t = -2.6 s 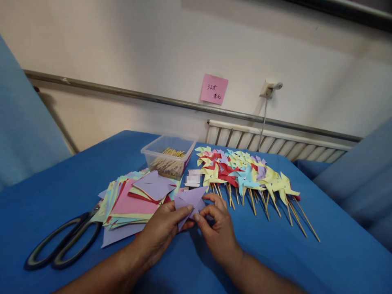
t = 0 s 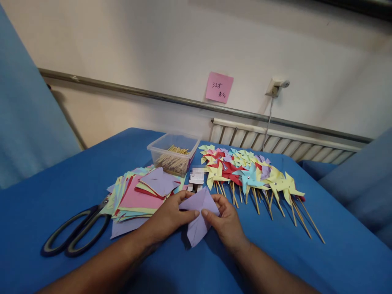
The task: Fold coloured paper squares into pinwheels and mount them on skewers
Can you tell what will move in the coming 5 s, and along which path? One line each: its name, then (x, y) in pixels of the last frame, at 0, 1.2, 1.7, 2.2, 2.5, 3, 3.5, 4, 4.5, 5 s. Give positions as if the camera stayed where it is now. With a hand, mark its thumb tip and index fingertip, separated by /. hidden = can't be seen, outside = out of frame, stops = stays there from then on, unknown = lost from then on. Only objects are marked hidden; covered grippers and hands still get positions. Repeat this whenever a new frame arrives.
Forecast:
purple paper pinwheel: (200, 212) (192, 201) (193, 202) stops
left hand: (202, 212)/(200, 200) (192, 200)/(191, 199) (194, 201)/(195, 199) (198, 204)/(195, 212) (198, 204)/(194, 212) (200, 205)/(197, 212) (204, 208)/(194, 216) (202, 206)/(191, 214) stops
right hand: (203, 210)/(208, 201) (200, 228)/(192, 220) (203, 228)/(190, 217) (204, 211)/(201, 216) (204, 210)/(207, 217) stops

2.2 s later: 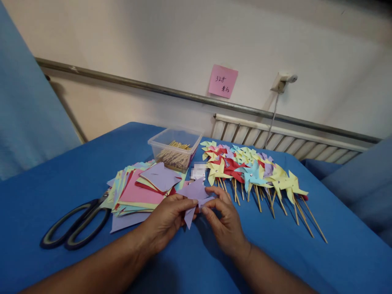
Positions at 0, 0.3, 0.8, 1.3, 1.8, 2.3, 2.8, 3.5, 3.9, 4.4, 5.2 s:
purple paper pinwheel: (196, 197) (195, 197) (195, 197) (195, 200) (195, 200) (195, 200) (195, 200) (201, 213) (201, 224) (207, 205) (195, 195)
left hand: (199, 200)/(195, 208) (199, 200)/(195, 208) (201, 201)/(197, 208) (204, 205)/(195, 213) (203, 203)/(192, 211) (203, 202)/(191, 211) (204, 205)/(192, 211) (202, 215)/(200, 216) (199, 226)/(201, 224) (208, 205)/(209, 198) (192, 191)/(193, 184)
right hand: (205, 208)/(202, 213) (205, 207)/(208, 213) (205, 207)/(206, 212) (203, 208)/(206, 215) (205, 210)/(205, 215) (205, 209)/(206, 215) (205, 209)/(206, 215) (209, 206)/(206, 198) (199, 221)/(201, 207) (210, 202)/(215, 197) (204, 215)/(206, 194)

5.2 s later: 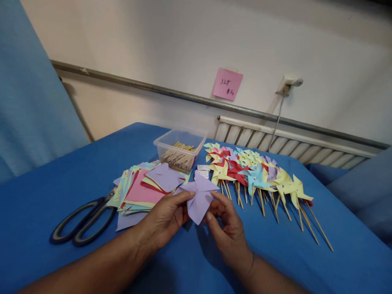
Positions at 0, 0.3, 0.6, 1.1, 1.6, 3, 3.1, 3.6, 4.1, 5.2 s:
purple paper pinwheel: (200, 196) (201, 198) (202, 202) (203, 202) (203, 202) (210, 208) (211, 207) (210, 206) (198, 197) (201, 201)
left hand: (197, 192)/(198, 185) (201, 198)/(202, 192) (206, 203)/(207, 199) (207, 203)/(207, 199) (206, 204)/(207, 200) (212, 208)/(207, 199) (212, 206)/(211, 200) (212, 206)/(214, 203) (197, 192)/(199, 190) (208, 204)/(207, 201)
right hand: (208, 216)/(211, 195) (206, 217)/(203, 218) (207, 209)/(210, 216) (206, 209)/(211, 216) (207, 208)/(210, 218) (213, 202)/(218, 196) (214, 201)/(220, 195) (213, 201)/(219, 196) (211, 210)/(215, 192) (209, 208)/(212, 214)

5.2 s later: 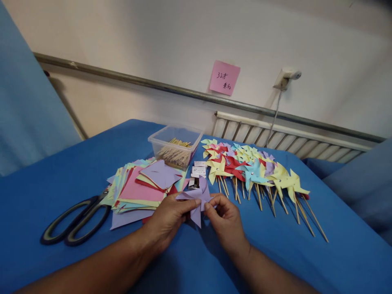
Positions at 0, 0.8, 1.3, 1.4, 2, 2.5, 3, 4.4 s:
purple paper pinwheel: (197, 198) (197, 198) (197, 197) (198, 198) (199, 211) (202, 205) (178, 175) (188, 185)
left hand: (204, 201)/(203, 197) (203, 200)/(202, 198) (204, 201)/(201, 201) (204, 200)/(201, 200) (204, 212)/(205, 206) (207, 207)/(200, 208) (181, 178)/(177, 181) (188, 183)/(185, 186)
right hand: (205, 205)/(208, 210) (204, 205)/(207, 210) (204, 204)/(208, 211) (204, 204)/(208, 211) (204, 206)/(208, 196) (205, 202)/(212, 195) (207, 195)/(206, 193) (200, 196)/(196, 196)

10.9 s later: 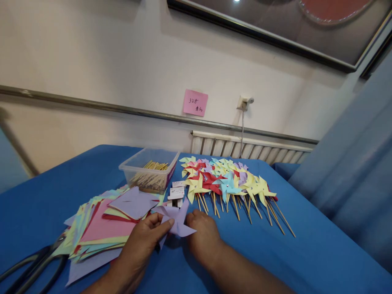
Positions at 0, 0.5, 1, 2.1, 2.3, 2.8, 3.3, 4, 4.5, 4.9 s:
right hand: (189, 226)/(187, 227) (187, 226)/(186, 228) (193, 227)/(189, 228) (183, 225)/(179, 225) (182, 226)/(178, 227) (182, 224)/(180, 225) (181, 225)/(179, 226) (180, 223)/(181, 223) (177, 222)/(179, 214) (177, 222)/(176, 214)

